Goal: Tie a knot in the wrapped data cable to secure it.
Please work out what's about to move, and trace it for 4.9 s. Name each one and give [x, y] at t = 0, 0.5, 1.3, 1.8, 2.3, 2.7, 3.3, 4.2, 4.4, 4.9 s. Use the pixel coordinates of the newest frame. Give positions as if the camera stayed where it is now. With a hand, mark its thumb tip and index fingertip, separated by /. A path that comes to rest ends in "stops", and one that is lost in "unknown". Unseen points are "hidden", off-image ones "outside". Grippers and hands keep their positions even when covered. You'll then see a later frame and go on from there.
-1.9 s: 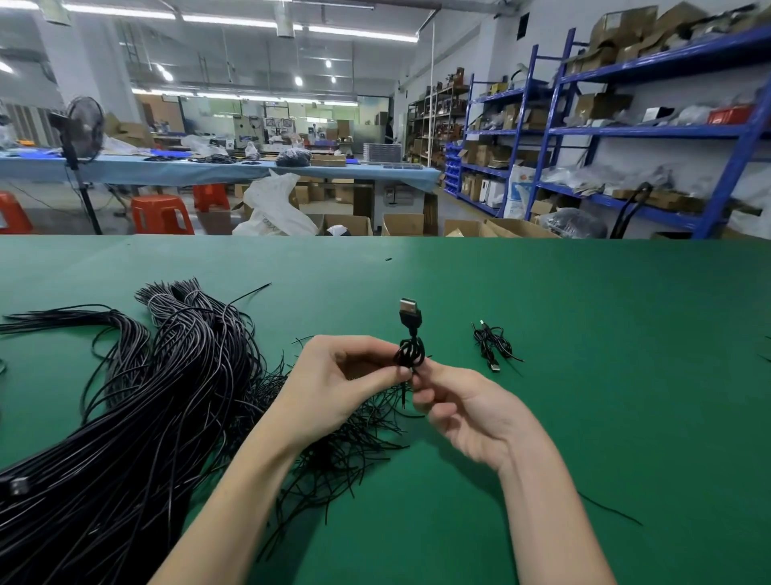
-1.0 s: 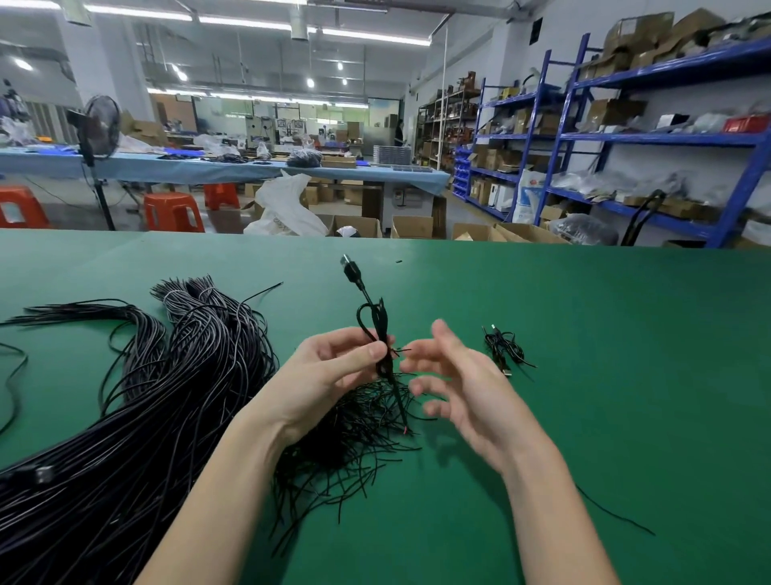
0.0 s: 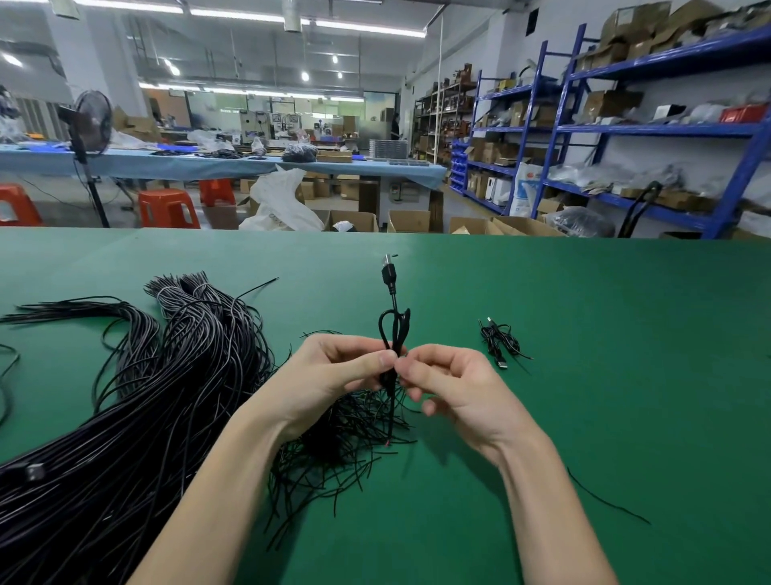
black USB data cable: [393, 355] [401, 376] [389, 351] [389, 361] [392, 356] [395, 358] [384, 364] [386, 366] [380, 362] [387, 368]
left hand: [395, 360]/[404, 359] [399, 389]/[398, 387] [389, 365]/[395, 348] [397, 365]/[400, 375] [391, 361]/[393, 359] [395, 362]/[398, 366] [387, 369]/[383, 367] [391, 371]/[391, 379] [387, 367]/[384, 370] [394, 371]/[392, 372]
right hand: [393, 369]/[396, 368] [397, 399]/[405, 400] [397, 362]/[392, 364] [393, 362]/[393, 359] [398, 368]/[394, 367] [388, 380]/[396, 380] [400, 358]/[392, 375] [395, 369]/[397, 385] [394, 358]/[395, 380] [386, 380]/[392, 387]

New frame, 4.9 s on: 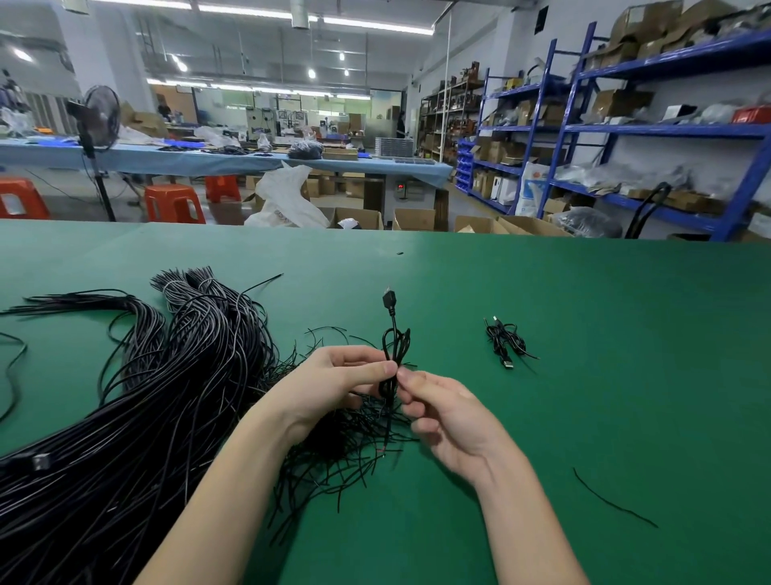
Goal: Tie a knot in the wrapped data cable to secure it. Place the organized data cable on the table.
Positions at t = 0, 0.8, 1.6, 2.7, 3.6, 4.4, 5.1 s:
black USB data cable: [393, 364] [429, 360] [477, 351] hidden hidden hidden hidden
left hand: [399, 368]/[398, 369] [390, 361]/[395, 361] [407, 402]/[402, 399] [407, 402]/[403, 400] [386, 361]/[391, 357] [285, 356]/[251, 361] [327, 342]/[333, 340]
right hand: [391, 376]/[398, 384] [426, 374]/[433, 364] [471, 360]/[481, 356] [460, 356]/[463, 345] [401, 378]/[401, 371] [379, 393]/[374, 392] [364, 384]/[364, 377]

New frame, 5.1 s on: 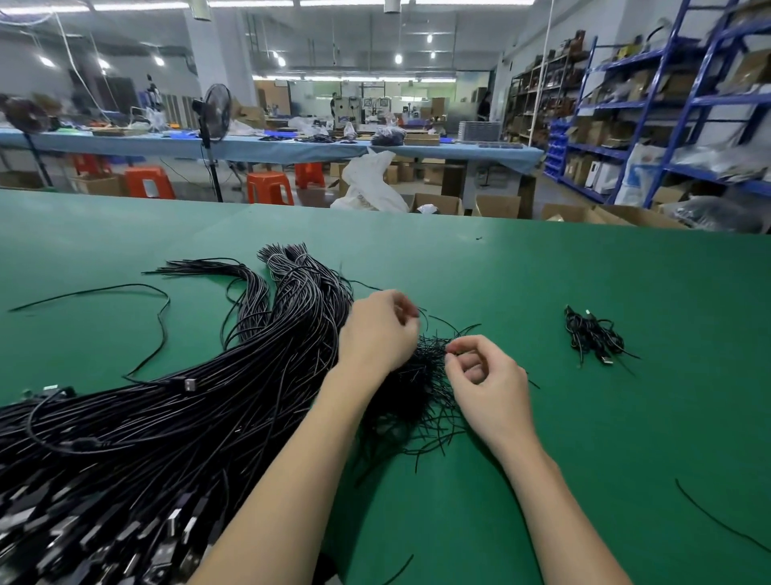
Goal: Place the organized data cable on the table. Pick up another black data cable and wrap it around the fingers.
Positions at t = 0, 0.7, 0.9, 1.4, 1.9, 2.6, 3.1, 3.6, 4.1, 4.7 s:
black USB data cable: hidden [493, 345] [494, 344] [482, 341] [481, 330] [449, 361] [454, 354] [443, 360] [447, 352] [448, 371]
left hand: [413, 316]/[419, 315] [480, 361]/[469, 375] [471, 378]/[465, 383] [481, 342]/[479, 352] [463, 290]/[492, 306] [460, 275]/[484, 303] [452, 281]/[476, 313] [431, 275]/[453, 298] [434, 274]/[450, 299] [492, 325]/[510, 403]
right hand: [446, 359]/[447, 352] [525, 331]/[517, 329] [529, 329]/[520, 333] [485, 348]/[482, 327] [489, 342]/[487, 356] [449, 388]/[460, 422] [456, 357]/[454, 393] [449, 394]/[441, 426] [469, 390]/[473, 428] [482, 336]/[494, 366]

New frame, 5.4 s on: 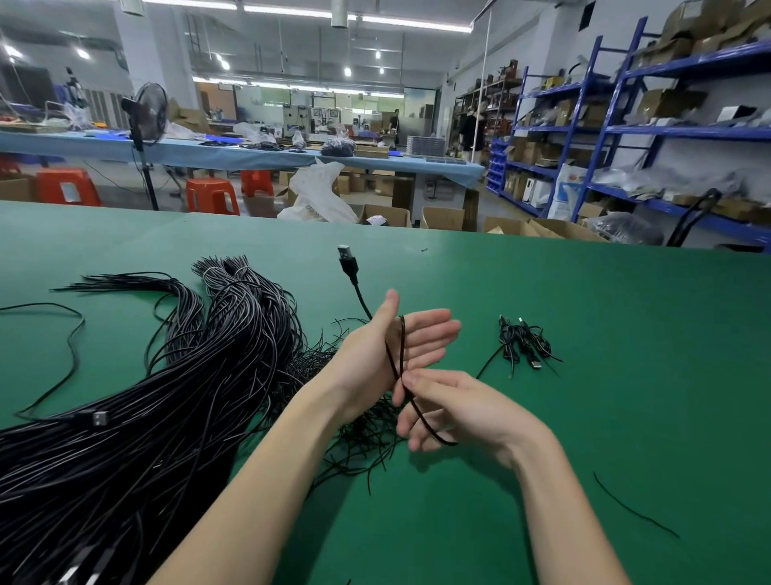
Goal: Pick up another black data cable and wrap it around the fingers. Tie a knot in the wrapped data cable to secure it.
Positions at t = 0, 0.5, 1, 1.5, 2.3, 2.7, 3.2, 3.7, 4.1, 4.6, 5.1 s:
black USB data cable: [399, 365] [407, 391] [413, 337] [398, 330] [406, 361] [413, 349] [414, 332] [441, 363] [439, 369] [438, 372] [453, 370]
left hand: [393, 292]/[449, 317] [453, 356]/[464, 428] [428, 318]/[418, 367] [371, 271]/[441, 289] [414, 310]/[440, 366] [413, 304]/[447, 335] [421, 326]/[421, 363] [456, 368]/[436, 398] [461, 374]/[442, 399] [460, 378]/[443, 404] [456, 356]/[446, 388]
right hand: [396, 373]/[396, 411] [430, 391]/[441, 416] [431, 345]/[423, 354] [416, 365]/[416, 397] [436, 349]/[423, 350] [418, 363]/[419, 368] [423, 377]/[426, 374] [440, 317]/[431, 335] [428, 347]/[428, 356] [430, 344]/[433, 367] [441, 333]/[444, 359]

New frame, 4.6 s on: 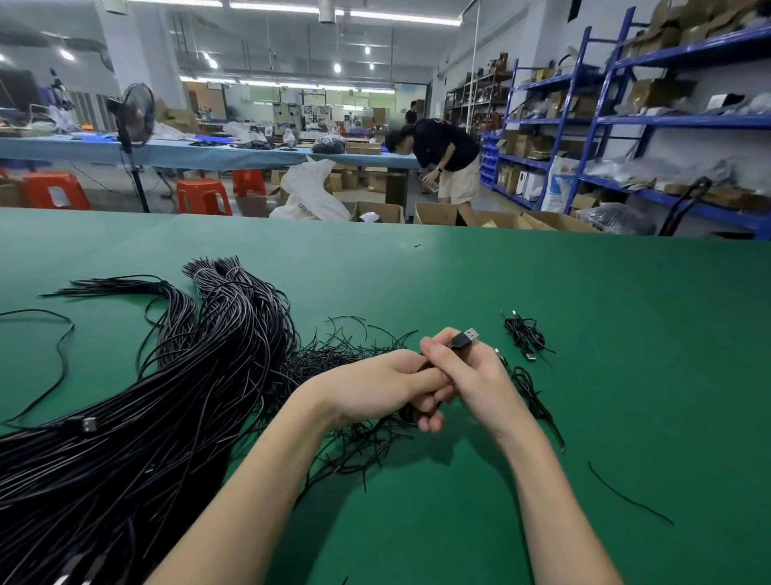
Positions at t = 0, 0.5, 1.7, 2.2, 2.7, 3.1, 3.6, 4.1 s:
black USB data cable: [431, 368] [447, 366] [436, 362] [432, 366] [432, 361] [436, 366] [417, 384] [437, 357]
left hand: [453, 373]/[437, 400] [449, 351]/[440, 383] [434, 323]/[437, 355] [441, 342]/[433, 360] [451, 377]/[430, 375] [441, 388]/[428, 376] [431, 350]/[446, 400] [435, 350]/[430, 378]
right hand: [423, 340]/[426, 363] [433, 329]/[437, 354] [444, 347]/[442, 329] [443, 352]/[452, 332] [436, 359]/[435, 337] [434, 357]/[432, 352] [433, 362]/[432, 352] [437, 333]/[432, 366]

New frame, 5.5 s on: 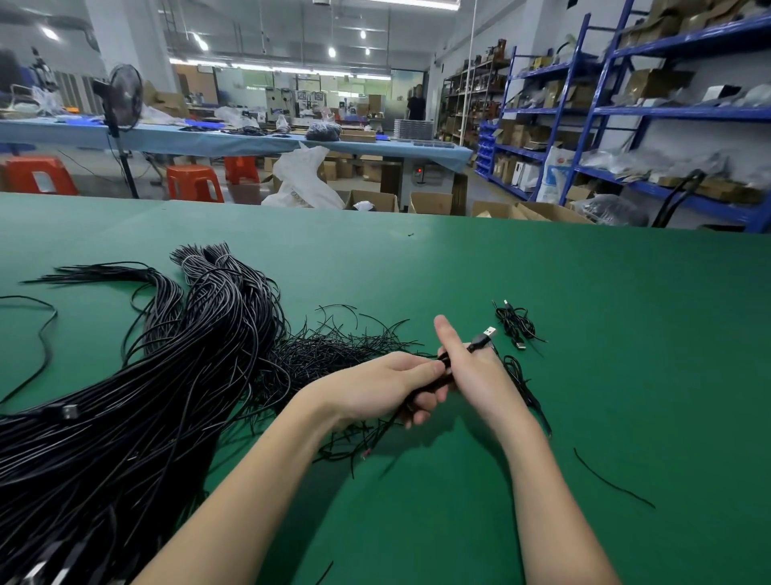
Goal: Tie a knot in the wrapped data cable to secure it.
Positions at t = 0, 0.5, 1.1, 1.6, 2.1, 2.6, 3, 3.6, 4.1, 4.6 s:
black USB data cable: [434, 378] [424, 367] [424, 370] [419, 364] [413, 373] [416, 373] [401, 366] [372, 328] [375, 334] [411, 328]
black twist tie: hidden hidden hidden hidden hidden hidden hidden hidden [426, 367] [389, 327]
left hand: [446, 362]/[443, 397] [432, 353]/[436, 384] [433, 354]/[438, 392] [421, 350]/[432, 385] [417, 356]/[429, 395] [417, 360]/[429, 400] [405, 355]/[417, 381] [371, 333]/[377, 345] [371, 334]/[375, 349] [401, 333]/[399, 356]
right hand: [436, 313]/[445, 381] [447, 325]/[434, 339] [437, 329]/[435, 343] [433, 335]/[450, 326] [415, 360]/[418, 352] [430, 355]/[433, 357] [448, 331]/[457, 315] [384, 388]/[387, 388] [435, 361]/[431, 367] [413, 344]/[415, 349]

